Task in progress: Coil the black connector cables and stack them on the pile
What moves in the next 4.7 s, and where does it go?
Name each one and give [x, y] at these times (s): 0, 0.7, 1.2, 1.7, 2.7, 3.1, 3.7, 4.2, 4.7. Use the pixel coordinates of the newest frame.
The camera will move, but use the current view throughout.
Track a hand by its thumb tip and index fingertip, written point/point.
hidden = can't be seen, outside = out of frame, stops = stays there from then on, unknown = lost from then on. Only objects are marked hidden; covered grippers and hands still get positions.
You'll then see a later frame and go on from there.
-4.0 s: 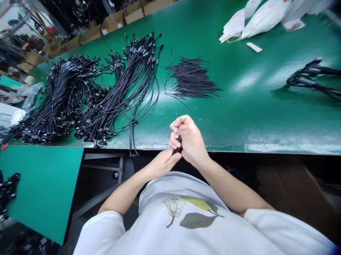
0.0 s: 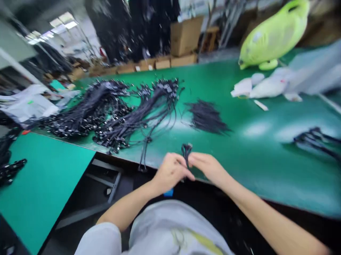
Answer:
black connector cable: [186, 156] [202, 159] [259, 163] hidden hidden hidden hidden hidden hidden
black connector cable: hidden hidden hidden [155, 127] [152, 93] [160, 165] [152, 140] [170, 156] [167, 144]
left hand: [189, 170]/[191, 173] [195, 166]/[194, 162] [192, 168]/[196, 165] [137, 144]/[138, 143] [112, 145]/[114, 152] [149, 159]/[154, 159] [134, 148]/[139, 141] [167, 160]/[172, 166] [152, 147]/[155, 153]
right hand: [188, 160]/[193, 170] [200, 160]/[197, 153] [252, 150]/[253, 149] unknown

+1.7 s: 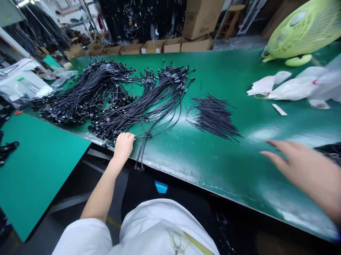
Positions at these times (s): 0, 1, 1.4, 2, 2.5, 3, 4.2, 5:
black connector cable: [157, 122] [160, 83] [160, 168] [152, 138] [172, 159] [169, 145] [176, 166] [185, 171]
left hand: [136, 139]/[137, 138] [107, 141]/[110, 148] [148, 161]/[153, 160] [132, 146]/[138, 139] [169, 164]/[173, 170] [152, 146]/[155, 154] [175, 173]/[179, 175] [182, 179]/[182, 180]

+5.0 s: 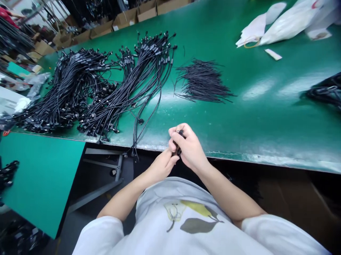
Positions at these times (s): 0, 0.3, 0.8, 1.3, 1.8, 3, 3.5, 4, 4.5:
black connector cable: [178, 145] [179, 151] [183, 151] [187, 154] [195, 153] [182, 132] [186, 138] [186, 146] [174, 132]
left hand: [178, 154]/[179, 155] [179, 151]/[185, 160] [185, 153]/[189, 160] [189, 151]/[193, 158] [196, 152]/[196, 161] [186, 137]/[189, 133] [179, 146]/[180, 151] [184, 153]/[181, 154] [171, 124]/[176, 126]
right hand: [170, 133]/[173, 132] [169, 129]/[169, 129] [175, 125]/[174, 129] [184, 119]/[181, 130] [197, 124]/[197, 130] [193, 138]/[190, 141] [181, 155]/[178, 156] [185, 157]/[188, 152] [178, 129]/[180, 136]

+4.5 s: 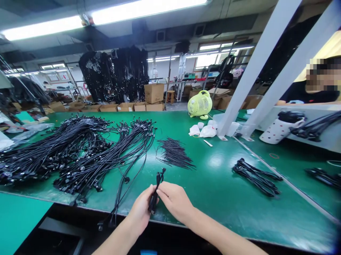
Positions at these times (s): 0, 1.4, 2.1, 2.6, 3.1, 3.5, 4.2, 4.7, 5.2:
black connector cable: [156, 192] [159, 188] [171, 187] [177, 194] [174, 195] [239, 177] hidden hidden hidden
black connector cable: hidden hidden hidden hidden hidden hidden [142, 182] [124, 143] [126, 185]
left hand: [153, 184]/[158, 186] [163, 200]/[164, 191] [171, 198]/[169, 191] unknown
right hand: [159, 189]/[161, 197] [167, 192]/[167, 196] [168, 183]/[166, 175] [174, 180]/[173, 182] [164, 192]/[162, 192] [232, 180]/[236, 181] [139, 167]/[142, 168] unknown

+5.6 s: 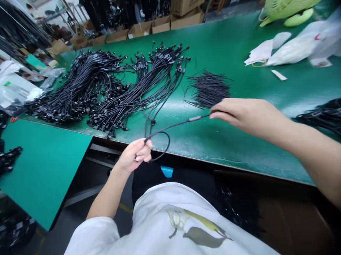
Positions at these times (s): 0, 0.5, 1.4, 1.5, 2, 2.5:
black connector cable: [163, 133] [176, 135] [183, 146] [186, 148] [191, 153] [187, 152]
left hand: [145, 141]/[152, 146] [177, 144]/[180, 146] [185, 151]/[186, 152] [188, 158]/[189, 155] [191, 150]/[193, 161] [185, 153]/[184, 159]
right hand: [210, 116]/[211, 112] [192, 152]/[186, 156] [188, 132]/[183, 137] [192, 129]/[186, 135] [204, 113]/[188, 132] [189, 154]/[190, 154]

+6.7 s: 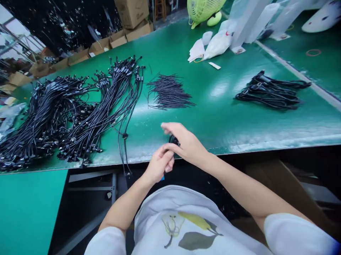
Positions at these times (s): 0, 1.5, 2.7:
black connector cable: hidden [120, 109] [111, 98]
left hand: [172, 147]/[172, 150] [115, 125]/[111, 123] [68, 157]/[74, 160]
right hand: [166, 143]/[166, 133] [195, 113]/[195, 112] unknown

